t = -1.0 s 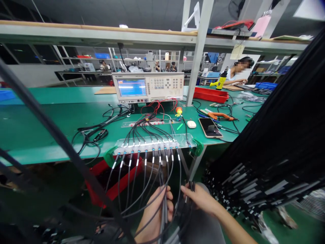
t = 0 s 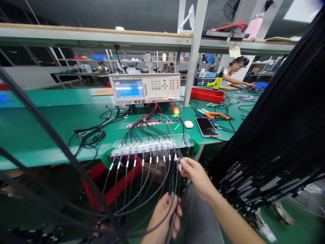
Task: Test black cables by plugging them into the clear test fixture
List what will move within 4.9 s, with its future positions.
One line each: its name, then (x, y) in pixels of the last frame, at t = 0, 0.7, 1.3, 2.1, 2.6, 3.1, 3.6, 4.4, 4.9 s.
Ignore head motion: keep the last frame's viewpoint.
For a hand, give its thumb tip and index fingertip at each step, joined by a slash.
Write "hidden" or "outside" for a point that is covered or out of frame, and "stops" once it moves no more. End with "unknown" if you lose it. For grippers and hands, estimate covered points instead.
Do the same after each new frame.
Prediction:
left hand: (177, 194)/(180, 202) (174, 190)/(178, 197) (175, 191)/(180, 200) (181, 194)/(186, 198) (178, 194)/(183, 199) (178, 193)/(182, 198) (176, 191)/(181, 194) stops
right hand: (181, 159)/(177, 161) (187, 148)/(190, 155) (186, 145)/(190, 152) (176, 163)/(172, 165) (188, 144)/(185, 153) (185, 160)/(180, 161) (185, 155)/(183, 159) (187, 148)/(184, 152) (189, 145)/(184, 150)

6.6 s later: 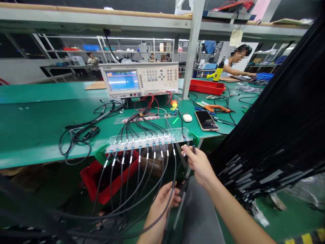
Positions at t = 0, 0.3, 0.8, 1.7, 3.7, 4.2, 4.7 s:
bundle of black cables: (174, 195) (175, 195) (173, 196) (141, 209) (101, 225) (116, 222) (128, 209)
left hand: (174, 187)/(177, 182) (175, 188)/(177, 183) (175, 187)/(176, 182) (135, 183)/(136, 182) unknown
right hand: (184, 145)/(182, 151) (187, 143)/(182, 147) (187, 142)/(184, 144) (191, 153)/(186, 153) (161, 162)/(163, 177) (163, 182)/(163, 201) (154, 159)/(153, 169)

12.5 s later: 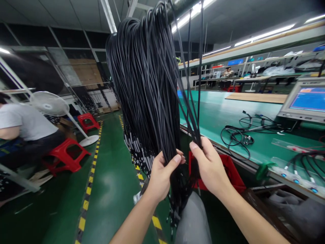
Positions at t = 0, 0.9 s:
bundle of black cables: (193, 122) (185, 129)
right hand: (192, 143)/(191, 148) (177, 150)/(174, 146)

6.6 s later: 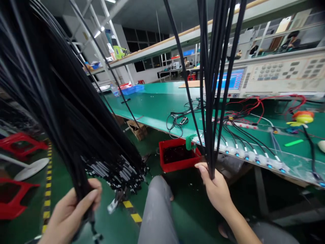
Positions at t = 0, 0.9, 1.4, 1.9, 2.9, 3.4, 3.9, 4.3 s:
bundle of black cables: (212, 115) (225, 140) (219, 141) (207, 192) (228, 237) (234, 232) (224, 225) (223, 221)
left hand: (101, 190)/(101, 186) (133, 188)/(136, 188) unknown
right hand: (201, 168)/(195, 166) (199, 192)/(195, 193) (204, 198)/(199, 199) (208, 224)/(202, 206) (237, 180)/(227, 177) (239, 184)/(234, 182) (233, 191)/(226, 186) (222, 201)/(220, 192)

